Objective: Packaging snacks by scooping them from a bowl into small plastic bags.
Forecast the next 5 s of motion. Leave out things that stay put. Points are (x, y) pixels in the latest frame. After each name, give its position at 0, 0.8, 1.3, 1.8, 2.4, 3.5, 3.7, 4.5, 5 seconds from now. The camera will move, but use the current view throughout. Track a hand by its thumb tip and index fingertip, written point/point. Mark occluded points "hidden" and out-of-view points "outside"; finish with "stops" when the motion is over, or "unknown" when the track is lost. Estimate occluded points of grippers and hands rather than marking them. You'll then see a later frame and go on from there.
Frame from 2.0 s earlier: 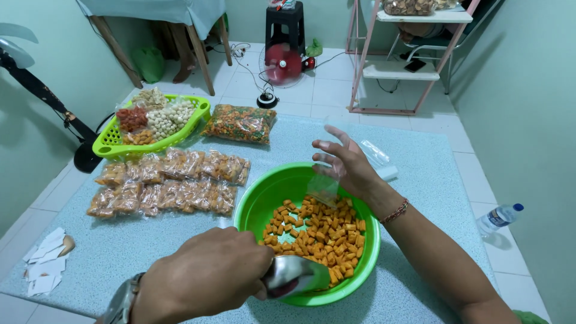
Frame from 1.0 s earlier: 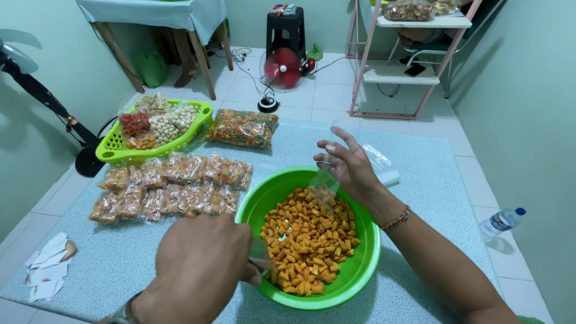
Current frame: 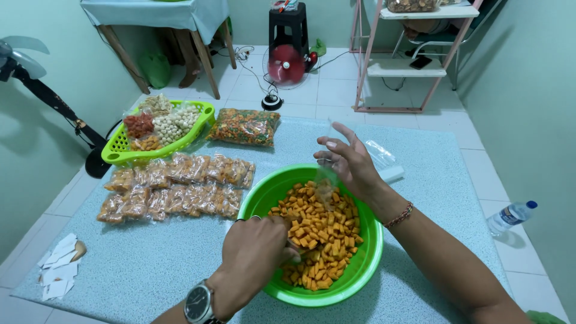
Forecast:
metal scoop: (295, 241) (273, 230) (246, 226) (270, 219) (271, 212) (284, 212) (280, 212) (279, 211) (276, 221)
small clear plastic bag: (327, 180) (361, 150) (335, 201) (334, 203) (331, 199) (329, 201) (330, 200) (328, 200) (327, 204)
left hand: (297, 259)/(272, 243) (268, 261)/(261, 215) (237, 260)/(230, 213) (261, 245)/(257, 208) (262, 235)/(253, 198) (277, 232)/(267, 202) (275, 235)/(266, 206) (273, 233)/(266, 209) (267, 240)/(262, 222)
right hand: (330, 143)/(334, 124) (349, 166)/(353, 100) (335, 216)/(315, 162) (335, 220)/(313, 171) (332, 216)/(314, 169) (330, 216)/(307, 177) (325, 217)/(310, 176) (324, 220)/(311, 195) (325, 221)/(314, 196)

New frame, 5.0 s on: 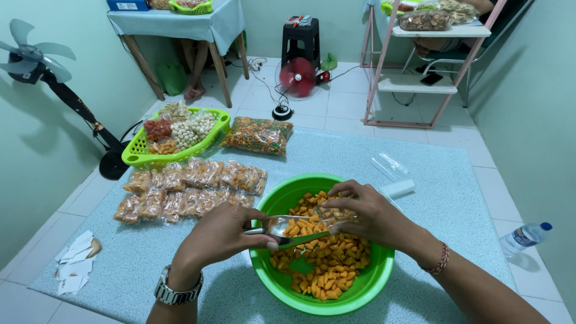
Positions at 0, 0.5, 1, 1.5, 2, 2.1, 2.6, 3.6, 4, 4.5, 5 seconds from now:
metal scoop: (286, 229) (282, 218) (273, 229) (277, 222) (277, 218) (277, 217) (279, 217) (286, 224) stops
left hand: (278, 248)/(273, 230) (274, 234)/(267, 209) (261, 241)/(260, 220) (269, 235)/(262, 212) (271, 235)/(261, 210) (272, 233)/(261, 208) (278, 240)/(264, 219) (281, 245)/(274, 222) (280, 246)/(276, 223) (277, 247)/(277, 215) (276, 244)/(276, 209)
right hand: (334, 231)/(325, 206) (333, 228)/(321, 204) (333, 226)/(324, 199) (332, 227)/(324, 201) (332, 226)/(325, 200) (332, 224)/(325, 199) (335, 224)/(328, 196) (336, 218)/(329, 196) (338, 215)/(332, 194) (336, 217)/(329, 198) (336, 237)/(325, 204)

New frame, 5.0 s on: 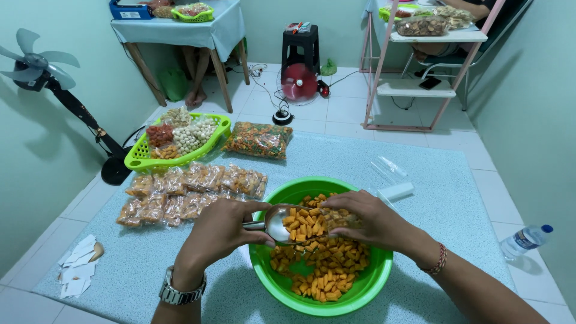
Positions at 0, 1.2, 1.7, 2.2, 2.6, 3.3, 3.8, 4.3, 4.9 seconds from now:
metal scoop: (286, 224) (300, 221) (304, 218) (293, 213) (285, 213) (282, 212) (262, 196) (250, 199) (277, 218)
small clear plastic bag: (337, 219) (341, 220) (338, 228) (335, 225) (329, 231) (336, 239) (338, 226) (336, 218) (339, 214)
left hand: (275, 246)/(275, 211) (287, 242)/(286, 205) (284, 213)/(279, 192) (284, 215)/(283, 193) (274, 206)/(272, 189) (268, 204)/(267, 186) (223, 197)/(222, 179) (220, 192)/(212, 179) (267, 197)/(260, 186)
right hand: (334, 239)/(323, 207) (333, 241)/(322, 206) (331, 242)/(320, 222) (327, 237)/(317, 220) (319, 241)/(319, 230) (332, 224)/(315, 207) (335, 202)/(327, 193) (341, 192)/(334, 180) (349, 189)/(352, 185)

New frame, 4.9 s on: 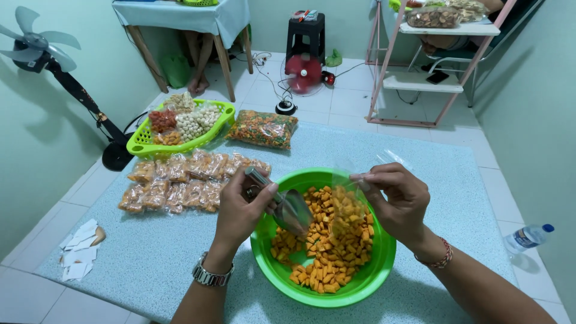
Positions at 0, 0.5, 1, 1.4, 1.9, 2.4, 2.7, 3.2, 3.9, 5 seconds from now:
small clear plastic bag: (347, 207) (347, 209) (334, 210) (318, 209) (312, 239) (305, 204) (309, 208) (310, 209) (319, 214) (323, 218)
left hand: (274, 187)/(266, 176) (258, 178)/(225, 157) (332, 242)/(327, 210) (308, 210)/(313, 212) (314, 230)/(312, 239) (311, 218)/(303, 175) (317, 218)/(319, 188) (313, 216)/(315, 199) (316, 215)/(313, 215) (317, 224)/(317, 215)
right hand: (359, 182)/(363, 178) (360, 190)/(365, 187) (356, 197)/(363, 195) (363, 176)/(363, 171) (383, 156)/(379, 152) (336, 213)/(329, 174) (321, 227)/(314, 208) (322, 220)/(317, 218) (322, 221)/(320, 228) (322, 218)/(327, 241)

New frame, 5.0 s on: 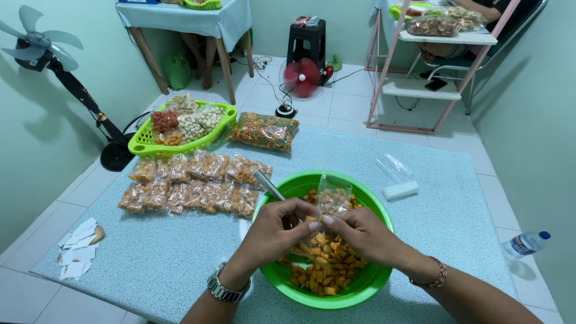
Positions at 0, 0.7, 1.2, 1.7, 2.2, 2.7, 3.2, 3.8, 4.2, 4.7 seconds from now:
small clear plastic bag: (324, 221) (320, 220) (317, 234) (317, 229) (317, 238) (318, 241) (319, 241) (317, 243) (322, 223) (325, 207)
left hand: (319, 226)/(318, 218) (318, 228)/(313, 224) (315, 230)/(319, 230) (314, 223)/(314, 226) (313, 236)/(320, 229) (312, 237)/(319, 226) (313, 239)/(319, 230) (312, 237)/(319, 229) (310, 225)/(313, 202) (316, 222)/(311, 190)
right hand: (324, 220)/(327, 243) (327, 218)/(318, 221) (327, 227)/(324, 184) (328, 216)/(321, 192) (334, 228)/(321, 189) (348, 244)/(320, 209) (340, 227)/(324, 208) (334, 234)/(329, 234) (346, 205)/(327, 183) (321, 236)/(316, 207)

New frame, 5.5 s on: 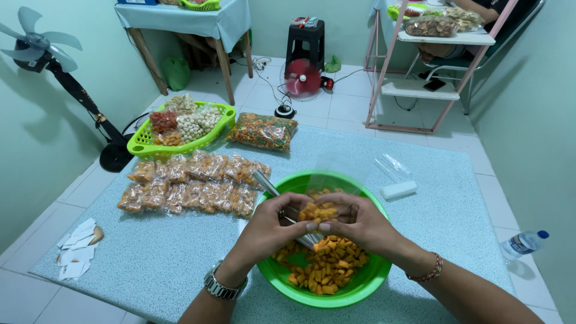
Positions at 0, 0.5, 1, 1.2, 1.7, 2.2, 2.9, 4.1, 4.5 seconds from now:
small clear plastic bag: (324, 205) (318, 206) (318, 225) (319, 226) (328, 224) (319, 204) (319, 207) (310, 221) (315, 229)
left hand: (317, 227)/(314, 206) (317, 225)/(313, 208) (318, 251)/(320, 232) (320, 252)/(323, 232) (316, 248)/(322, 232) (316, 229)/(320, 210) (315, 224)/(315, 205) (291, 202)/(298, 200) (313, 231)/(320, 204)
right hand: (321, 228)/(314, 204) (324, 218)/(316, 208) (344, 192)/(335, 188) (343, 194)/(335, 189) (370, 179)/(349, 171) (322, 231)/(313, 217) (324, 223)/(314, 204) (338, 213)/(329, 214) (331, 215)/(326, 214)

